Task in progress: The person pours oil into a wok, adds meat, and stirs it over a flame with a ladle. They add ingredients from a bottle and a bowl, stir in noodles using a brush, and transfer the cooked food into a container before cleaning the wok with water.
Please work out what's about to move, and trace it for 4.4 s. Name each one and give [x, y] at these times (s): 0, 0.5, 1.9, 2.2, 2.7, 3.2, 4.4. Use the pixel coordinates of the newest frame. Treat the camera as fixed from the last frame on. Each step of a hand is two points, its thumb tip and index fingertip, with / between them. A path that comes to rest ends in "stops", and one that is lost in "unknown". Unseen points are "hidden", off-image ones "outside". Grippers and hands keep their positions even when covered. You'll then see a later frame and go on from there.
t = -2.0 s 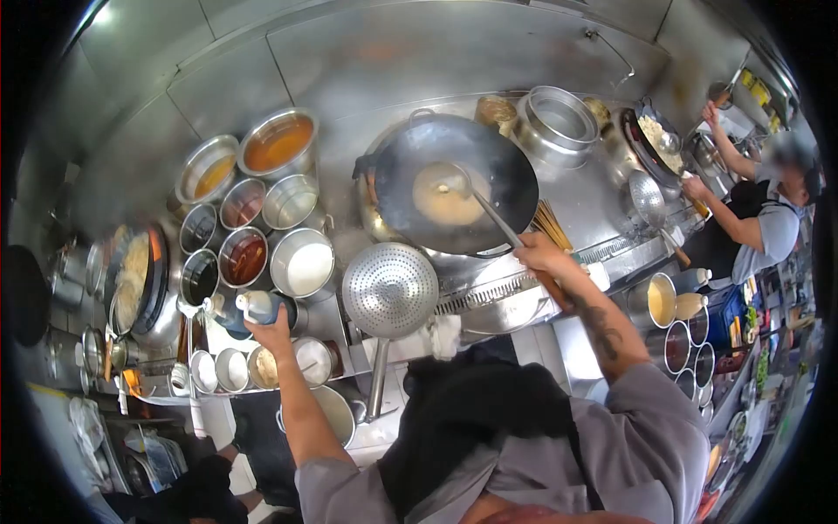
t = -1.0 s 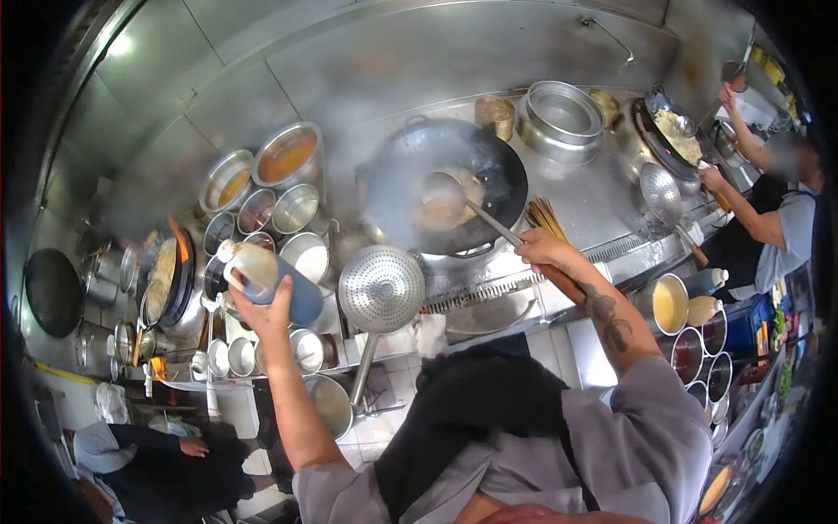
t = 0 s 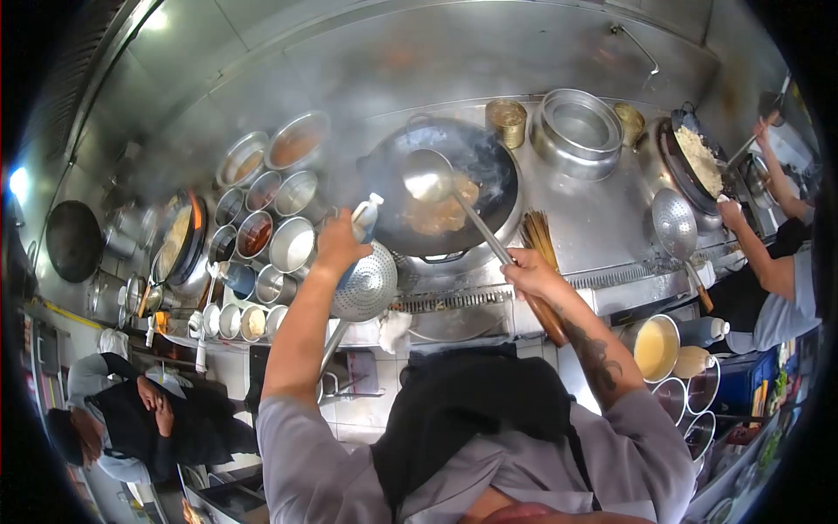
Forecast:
long steel ladle with wooden handle: [477, 221] [462, 210] [215, 251] [209, 242] [219, 240] [341, 197] [444, 219]
dark sauce bottle with tan top and white spout: [356, 233] [356, 228] [264, 280] stops
dark sauce bottle with white spout: [237, 278] [237, 278] [237, 278] [235, 276] [237, 272] [178, 269] [341, 231]
left hand: [369, 247]/[352, 217] [366, 239]/[346, 210] [235, 296]/[209, 295] [235, 280]/[208, 281] [240, 273]/[222, 276] [177, 262]/[158, 262] [352, 230]/[333, 205]
right hand: [505, 269]/[501, 267] [498, 269]/[496, 250] [230, 262]/[234, 262] [226, 253]/[227, 254] [234, 249]/[235, 250] [360, 245]/[360, 236] [473, 274]/[465, 267]

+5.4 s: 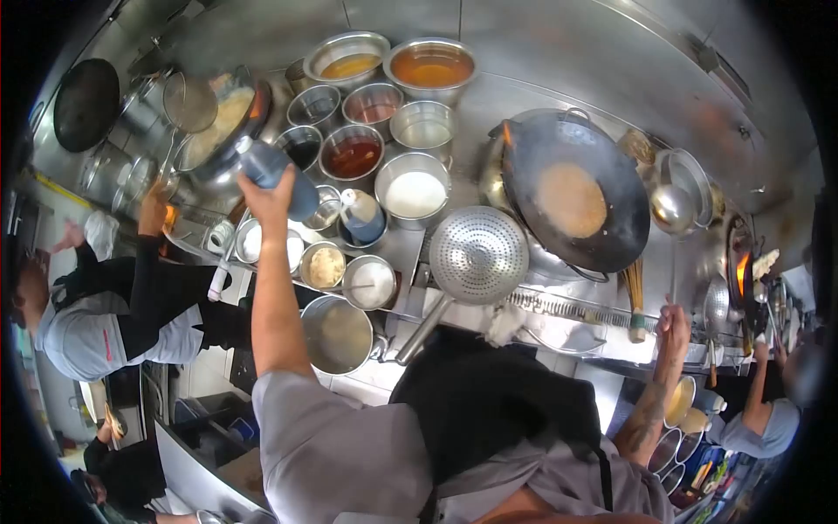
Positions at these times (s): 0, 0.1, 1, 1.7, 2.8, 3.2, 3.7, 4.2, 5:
long steel ladle with wooden handle: [673, 269] [684, 282] [628, 254] [641, 248] hidden hidden [636, 236] [666, 254] [682, 255]
dark sauce bottle with white spout: [278, 178] [284, 178] [311, 198] stops
small steel mixing bowl: hidden hidden hidden hidden outside outside [470, 519] [608, 197] [626, 177]
left hand: [289, 165]/[249, 161] [296, 167]/[256, 163] [483, 279]/[478, 260] [616, 281]/[607, 282] outside outside [413, 495]/[403, 490] [572, 208]/[566, 203] [583, 189]/[582, 185]
right hand: [675, 303]/[668, 297] [671, 316]/[673, 310] [626, 285]/[621, 281] [642, 281]/[639, 277] [510, 352]/[493, 343] [483, 392]/[466, 383] [651, 279]/[648, 264] [663, 300]/[660, 293] [679, 300]/[673, 291]

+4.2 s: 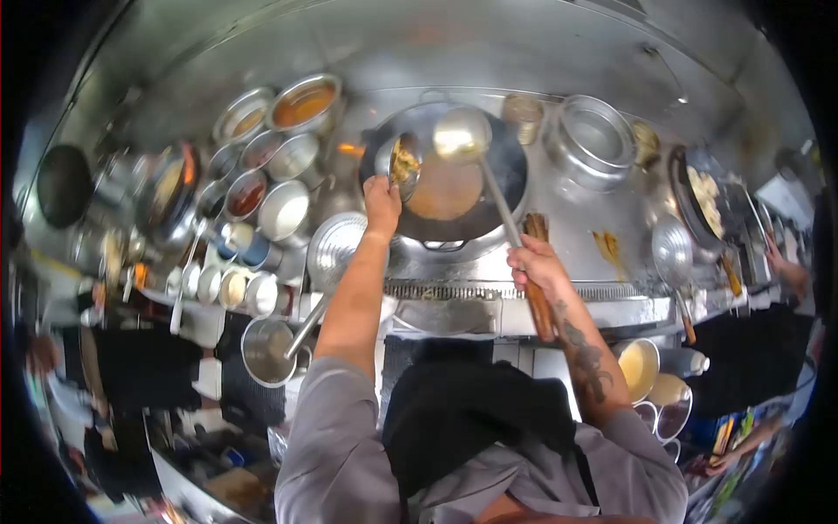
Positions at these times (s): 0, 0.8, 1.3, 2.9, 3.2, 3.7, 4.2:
long steel ladle with wooden handle: [499, 200] [510, 193] [494, 199] [469, 164] [492, 186] [368, 205] [336, 225]
small steel mixing bowl: [399, 166] [422, 139] [289, 254] outside outside hidden hidden
left hand: [397, 190]/[389, 187] [407, 168]/[402, 165] [310, 273]/[309, 280] outside [306, 521]/[310, 514] [283, 226]/[274, 215] [303, 229]/[296, 218]
right hand: [511, 253]/[508, 246] [523, 247]/[515, 238] [526, 258]/[515, 246] [502, 210]/[488, 200] [516, 232]/[509, 221] [403, 263]/[396, 249] [352, 279]/[351, 274]

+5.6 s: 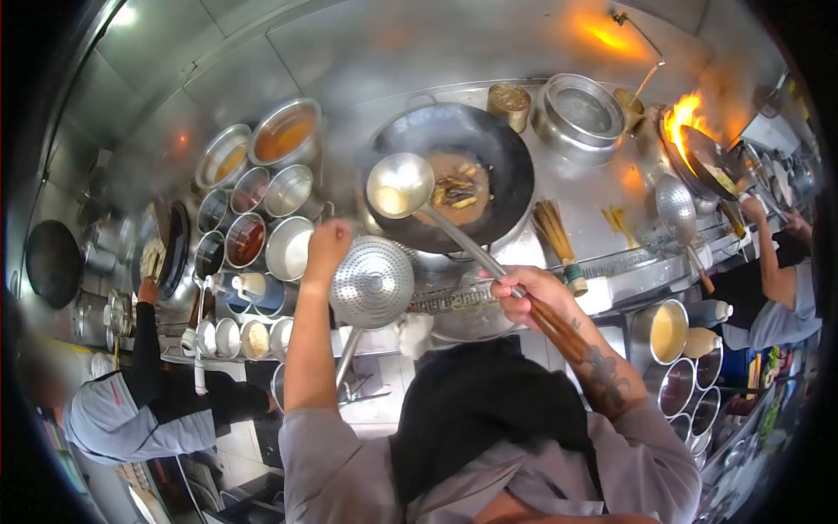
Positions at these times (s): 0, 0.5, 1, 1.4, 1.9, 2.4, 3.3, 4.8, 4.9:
long steel ladle with wooden handle: [461, 240] [528, 205] [496, 207] [506, 207] [522, 246] [522, 239] [528, 241] [521, 232] [525, 249]
large black wok: [450, 178] [450, 178] [450, 178] [448, 176] [462, 207] [464, 204] [462, 209] [463, 199] [465, 219]
small white cloth: [415, 335] [417, 324] [452, 280] [454, 257] [475, 280] [459, 279] stops
left hand: [352, 235]/[343, 228] [426, 340]/[404, 314] [433, 262]/[456, 264] [458, 242]/[462, 245] [476, 264]/[481, 263] [472, 273]/[475, 276] [464, 268]/[469, 269] [455, 275]/[461, 275] [466, 267]/[471, 271]
right hand: [506, 279]/[488, 276] [548, 249]/[544, 249] [527, 256]/[521, 243] [544, 254]/[540, 239] [593, 278]/[578, 264] [594, 271]/[582, 251] [600, 273]/[590, 257] [587, 263]/[578, 250] [598, 268]/[590, 256]

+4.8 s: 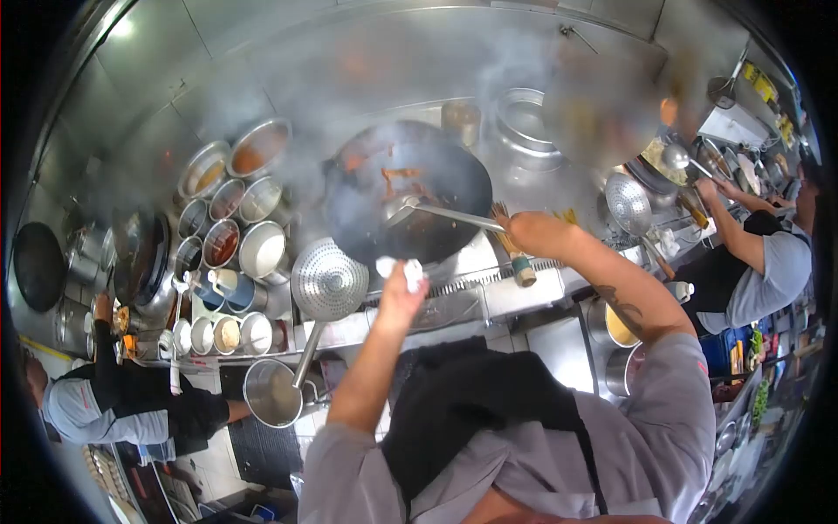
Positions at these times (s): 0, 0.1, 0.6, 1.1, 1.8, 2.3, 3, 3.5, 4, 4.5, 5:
long steel ladle with wooden handle: [452, 215] [455, 228] [459, 204] [457, 214] [489, 178] [440, 266] [465, 253] [496, 252] [611, 400] outside outside
large black wok: [407, 196] [407, 211] [414, 213] [408, 196] [399, 182] [412, 230] [388, 228] [398, 189] [417, 196] stops
small white cloth: [403, 271] [406, 270] [416, 309] [402, 269] [393, 276] [385, 294] [371, 294] [391, 252] [475, 310] [527, 383] [560, 419]
left hand: [401, 262]/[406, 262] [408, 252]/[413, 255] [415, 297]/[421, 297] [397, 259]/[405, 262] [405, 270]/[401, 264] [388, 285]/[392, 287] [374, 284]/[375, 285] [393, 240]/[396, 242] [484, 304]/[486, 308] [540, 384]/[534, 385] [569, 426]/[563, 421]
right hand: [515, 238]/[507, 228] [525, 240]/[517, 231] [515, 230]/[511, 225] [514, 241]/[508, 234] [509, 231]/[512, 211] [473, 283]/[460, 289] [493, 286]/[483, 283] [519, 293]/[507, 285] [579, 459]/[585, 437] outside outside

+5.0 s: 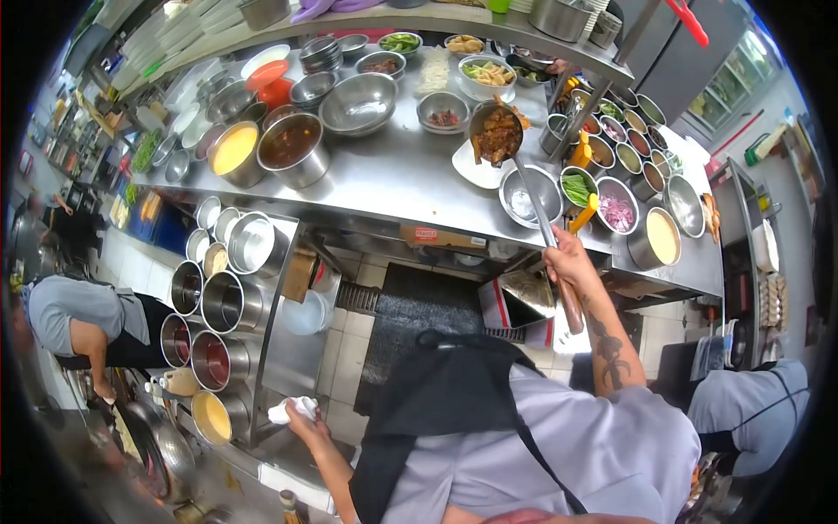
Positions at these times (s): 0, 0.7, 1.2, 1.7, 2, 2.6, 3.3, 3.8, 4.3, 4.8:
long steel ladle with wooden handle: [530, 194] [527, 197] [534, 193] [533, 192] [556, 180] [540, 192] [320, 261] outside outside outside
small white cloth: [293, 410] [310, 407] [317, 403] [326, 384] [325, 381] [338, 368] [322, 464] outside outside outside
left hand: [286, 400]/[292, 400] [310, 396]/[308, 397] [319, 394]/[309, 391] [332, 376]/[314, 372] [333, 372]/[314, 368] [351, 364]/[327, 354] [332, 404]/[296, 355] outside outside outside
right hand: [545, 253]/[540, 229] [544, 258]/[547, 233] [554, 257]/[558, 229] [561, 257]/[562, 227] [579, 258]/[581, 226] [560, 261]/[562, 234] [446, 301]/[420, 293] [266, 520]/[264, 523] outside outside

